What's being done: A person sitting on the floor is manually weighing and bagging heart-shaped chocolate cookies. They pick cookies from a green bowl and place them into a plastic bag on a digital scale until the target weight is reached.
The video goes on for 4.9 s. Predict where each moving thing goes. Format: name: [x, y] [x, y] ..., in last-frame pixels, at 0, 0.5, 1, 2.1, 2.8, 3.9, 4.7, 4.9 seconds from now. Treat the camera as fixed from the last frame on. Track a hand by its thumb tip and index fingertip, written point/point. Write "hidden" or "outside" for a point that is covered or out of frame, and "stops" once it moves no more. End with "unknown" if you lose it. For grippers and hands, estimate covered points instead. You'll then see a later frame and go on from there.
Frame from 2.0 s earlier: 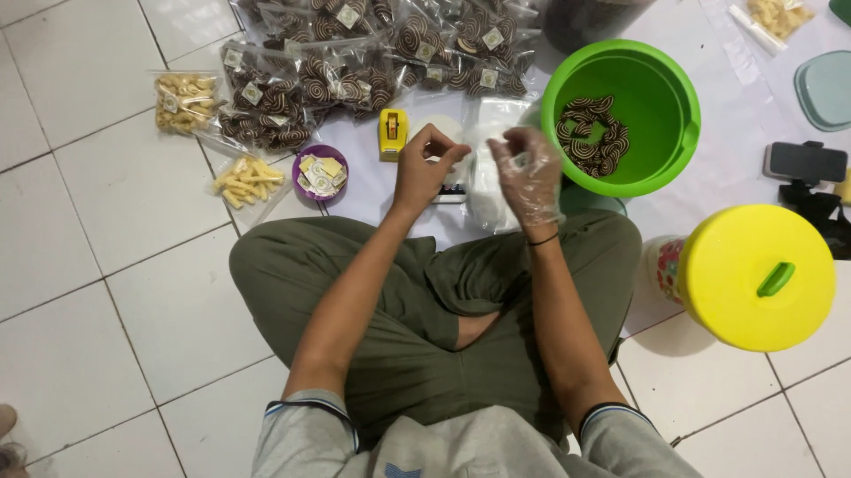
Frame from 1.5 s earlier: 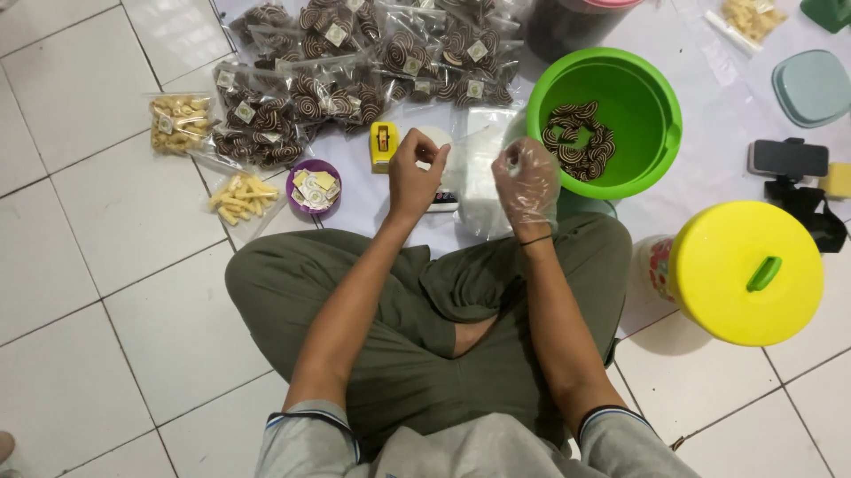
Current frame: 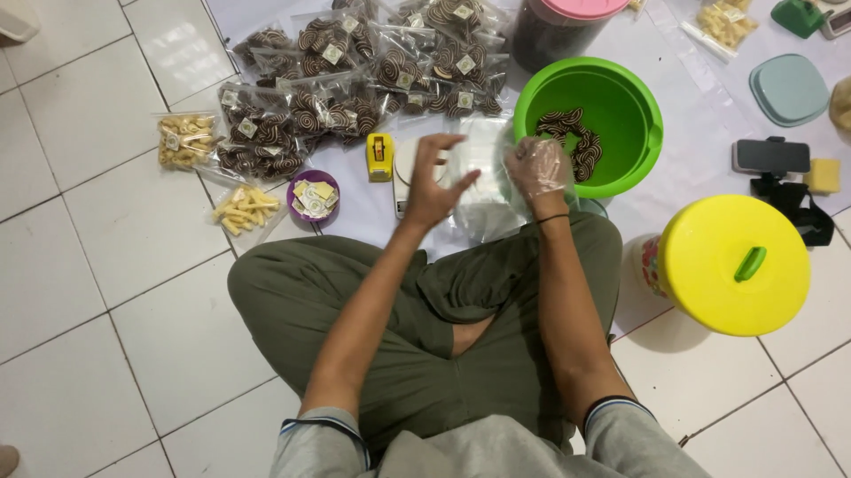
clear plastic bag: [481, 175] [494, 170] [490, 163] [475, 180] [493, 157] [489, 176] [495, 182] [497, 179]
handful of chocolate swirl cookies: hidden hidden hidden hidden [544, 161] [499, 142] [487, 193] [488, 189]
left hand: [483, 170]/[465, 135] [478, 146]/[478, 138] [473, 141]/[469, 134] [450, 176]/[454, 169] [475, 127]/[478, 123] [487, 148]/[496, 128] [489, 156]/[497, 142] [482, 155]/[498, 142]
right hand: [508, 149]/[518, 163] [536, 151]/[541, 152] [541, 147]/[548, 125] [549, 164]/[551, 162] [537, 176]/[536, 168] [493, 152]/[494, 135] [569, 168]/[576, 164] [562, 172]/[567, 170]

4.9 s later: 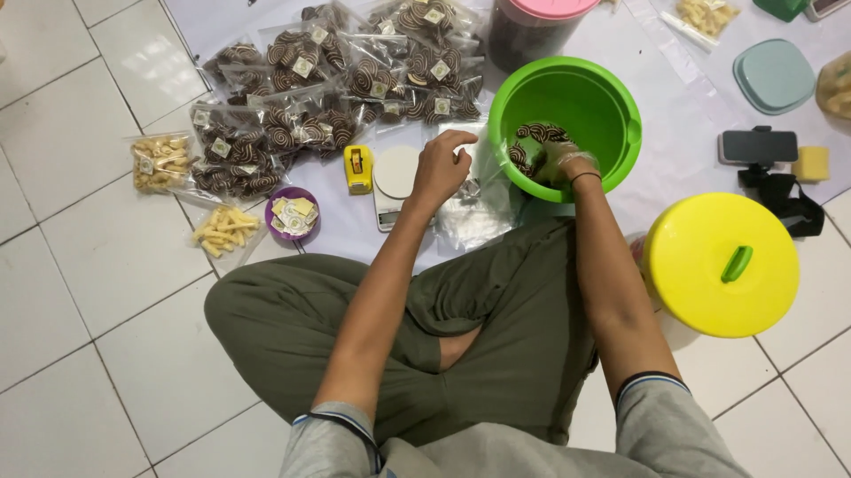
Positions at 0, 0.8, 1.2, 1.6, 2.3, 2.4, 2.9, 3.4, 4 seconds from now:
handful of chocolate swirl cookies: hidden [542, 122] [484, 140] [477, 154] [485, 172] [484, 172] [481, 174] [477, 176] [475, 182]
handful of chocolate swirl cookies: hidden hidden hidden hidden hidden hidden hidden [535, 154] [564, 136]
right hand: [544, 167]/[550, 164] [525, 119]/[536, 105] [471, 152]/[471, 128] [479, 173]/[469, 136] [545, 143]/[554, 119] [544, 146]/[554, 123] [518, 172]/[529, 154] [527, 175]/[533, 160] [536, 148]/[550, 129]

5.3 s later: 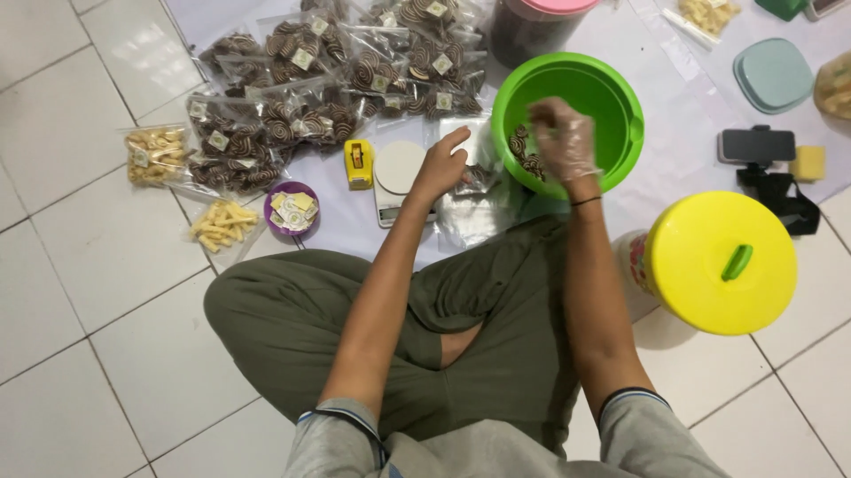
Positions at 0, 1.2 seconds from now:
right hand: [537, 117]/[530, 106] [512, 169]/[509, 161]

